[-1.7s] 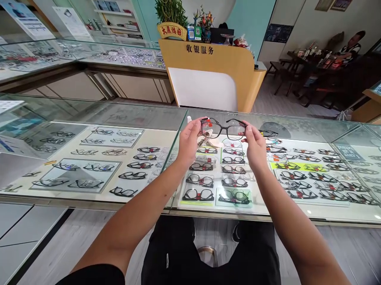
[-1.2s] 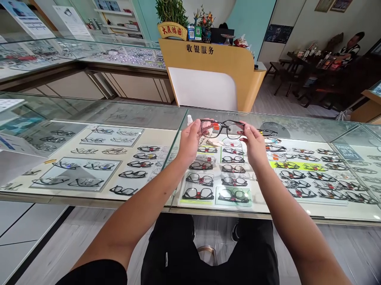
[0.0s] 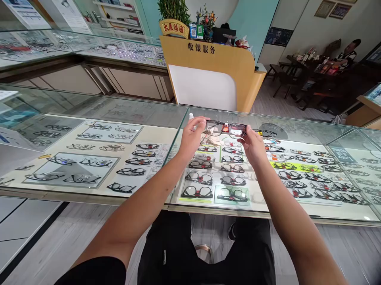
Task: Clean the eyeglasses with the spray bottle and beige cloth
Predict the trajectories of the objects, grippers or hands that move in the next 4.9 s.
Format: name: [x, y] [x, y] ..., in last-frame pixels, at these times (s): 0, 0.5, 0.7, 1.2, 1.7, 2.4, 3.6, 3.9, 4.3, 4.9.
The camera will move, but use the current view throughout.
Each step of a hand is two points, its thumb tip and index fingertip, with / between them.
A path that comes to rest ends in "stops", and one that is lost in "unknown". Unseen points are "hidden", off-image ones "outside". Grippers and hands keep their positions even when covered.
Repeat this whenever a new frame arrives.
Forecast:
black-framed eyeglasses: [225, 130] [225, 132] [225, 135] [226, 140] [225, 134] [271, 155] [271, 167] stops
clear-framed eyeglasses: [273, 158] [273, 158] [273, 158] [273, 158] [273, 158] [273, 158] [273, 158] [275, 154] [274, 130] [223, 127]
left hand: [206, 118]/[209, 122] [209, 120]/[211, 124] [211, 120]/[213, 125] [211, 121]/[210, 125] [224, 135]/[221, 136] [265, 154]/[262, 153] [269, 154]/[266, 154] [272, 154]/[268, 155] [268, 133]/[259, 131] [222, 129]/[220, 131]
right hand: [248, 124]/[237, 128] [247, 125]/[236, 130] [243, 126]/[232, 134] [229, 139]/[229, 143] [229, 135]/[229, 138] [211, 161]/[226, 161] [218, 142]/[227, 144] [231, 138]/[226, 131] [244, 139]/[239, 130] [235, 138]/[237, 136]

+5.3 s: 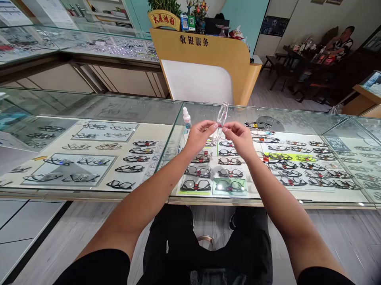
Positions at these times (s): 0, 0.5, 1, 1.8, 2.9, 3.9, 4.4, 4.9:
clear-framed eyeglasses: [221, 122] [223, 125] [224, 123] [226, 121] [222, 122] [227, 121] [231, 118] [224, 123]
left hand: [219, 125]/[219, 127] [221, 127]/[221, 129] [216, 126]/[216, 129] [220, 126]/[220, 127] [220, 126]/[220, 125] [193, 118]/[187, 115] [184, 101]/[191, 109] [181, 98]/[191, 127]
right hand: [222, 128]/[223, 129] [224, 130]/[227, 133] [246, 117]/[247, 117] [231, 130]/[236, 113] [218, 132]/[220, 124] [222, 129]/[220, 127] [228, 124]/[225, 123] [224, 127]/[218, 128]

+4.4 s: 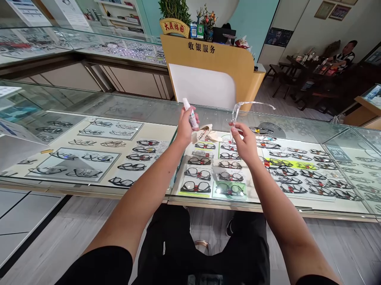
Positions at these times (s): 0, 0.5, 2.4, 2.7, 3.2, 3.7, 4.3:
clear-framed eyeglasses: [235, 122] [228, 126] [234, 124] stops
small white spray bottle: [190, 115] [195, 124] [183, 117] stops
left hand: [191, 104]/[196, 112] [189, 101]/[196, 129] [190, 120]/[187, 116] [191, 122]/[188, 118] [191, 121]/[183, 111] [206, 138]/[206, 132] [203, 125]/[200, 131]
right hand: [232, 128]/[228, 127] [228, 130]/[222, 131] [237, 125]/[227, 125] stops

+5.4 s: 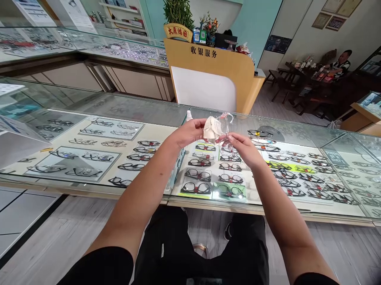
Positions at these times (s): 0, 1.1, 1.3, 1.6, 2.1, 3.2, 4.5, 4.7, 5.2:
clear-framed eyeglasses: [226, 131] [223, 136] [224, 136] [224, 135] [224, 136] [223, 138] [236, 137] [236, 140] [225, 125]
beige cleaning cloth: [212, 128] [220, 127] [220, 128] [220, 127] [220, 128] [218, 129] [221, 115] [227, 119] [225, 137]
left hand: [215, 134]/[216, 128] [225, 123]/[213, 127] [224, 125]/[214, 124] [224, 126]/[222, 130] [227, 131]/[224, 128] [219, 122]/[218, 131] [221, 134]/[230, 122] [223, 135]/[232, 128] [226, 130]/[225, 130]

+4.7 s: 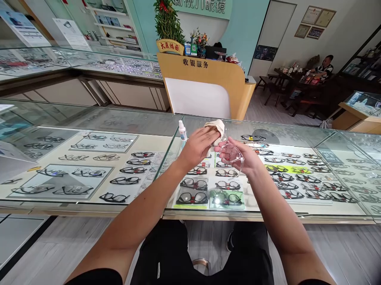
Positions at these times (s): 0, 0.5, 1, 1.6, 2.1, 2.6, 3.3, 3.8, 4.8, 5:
clear-framed eyeglasses: [227, 147] [215, 134] [221, 138] [220, 139] [219, 139] [219, 139] [218, 140] [219, 139] [217, 147] [212, 147]
beige cleaning cloth: [215, 128] [215, 145] [219, 158] [219, 161] [220, 162] [221, 161] [220, 160] [219, 159] [200, 154] [200, 160]
left hand: [214, 144]/[223, 135] [216, 138]/[216, 138] [226, 151]/[225, 146] [226, 149]/[225, 148] [226, 149]/[225, 148] [224, 148]/[223, 149] [224, 157]/[223, 151] [224, 148]/[221, 151] [198, 131]/[200, 142] [201, 140]/[202, 151]
right hand: [226, 135]/[219, 146] [227, 137]/[224, 138] [222, 143]/[218, 140] [222, 141]/[218, 140] [222, 142]/[218, 141] [222, 141]/[217, 141] [222, 140]/[218, 141] [223, 140]/[220, 140] [229, 142]/[220, 136] [220, 149]/[209, 145]

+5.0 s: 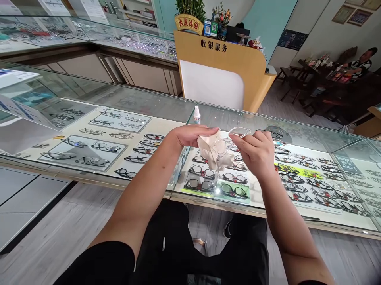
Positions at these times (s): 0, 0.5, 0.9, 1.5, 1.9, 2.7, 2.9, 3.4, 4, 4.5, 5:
clear-framed eyeglasses: [230, 138] [233, 132] [234, 125] [241, 130] [239, 130] [243, 129] [244, 128] [245, 128] [244, 128] [241, 128] [241, 130]
beige cleaning cloth: [215, 149] [222, 147] [227, 143] [230, 148] [229, 149] [228, 151] [230, 148] [232, 147] [232, 145] [228, 139] [226, 142]
left hand: [220, 128]/[217, 140] [226, 135]/[223, 142] [233, 137]/[232, 137] [239, 146]/[241, 141] [241, 148]/[240, 140] [241, 135]/[243, 137] [243, 145]/[244, 136] [241, 135]/[240, 137] [240, 134]/[240, 136] [235, 127]/[227, 137] [240, 135]/[231, 138]
right hand: [238, 141]/[227, 135] [241, 138]/[234, 126] [244, 129]/[238, 128] [244, 129]/[236, 130] [243, 130]/[235, 131] [245, 129]/[237, 130] [246, 128]/[237, 129] [245, 128]/[237, 128] [246, 128]/[237, 129] [241, 133]/[233, 130] [241, 133]/[235, 131]

